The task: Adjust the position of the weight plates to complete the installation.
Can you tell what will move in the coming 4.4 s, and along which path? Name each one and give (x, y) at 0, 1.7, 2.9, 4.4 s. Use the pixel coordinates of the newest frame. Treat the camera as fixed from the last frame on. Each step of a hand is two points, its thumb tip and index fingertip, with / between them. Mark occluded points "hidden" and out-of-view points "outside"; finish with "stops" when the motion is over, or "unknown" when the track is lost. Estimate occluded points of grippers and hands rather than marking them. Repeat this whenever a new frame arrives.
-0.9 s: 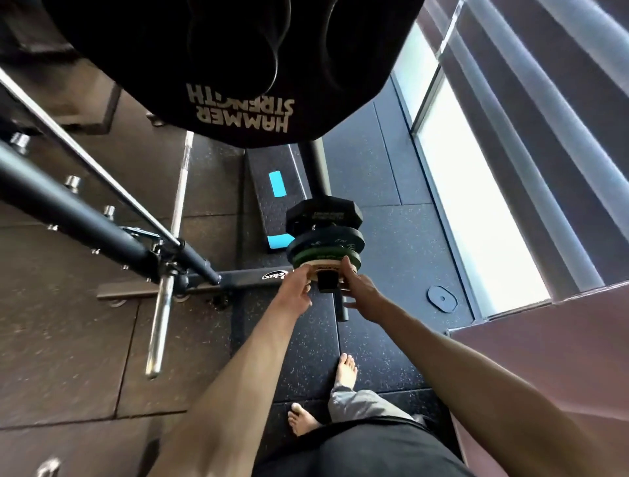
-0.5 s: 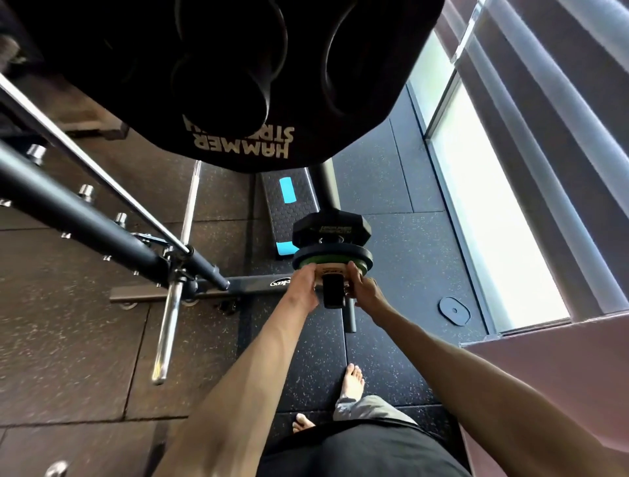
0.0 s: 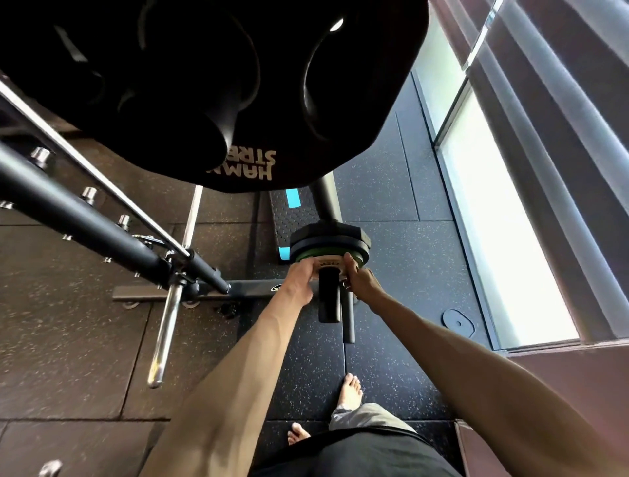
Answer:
black 5 kg Hammer Strength weight plate: (201, 64) (229, 32) (212, 27) (227, 7)
left hand: (319, 263)/(326, 263) outside/(2, 23) unknown
right hand: (344, 251)/(340, 279) outside outside outside

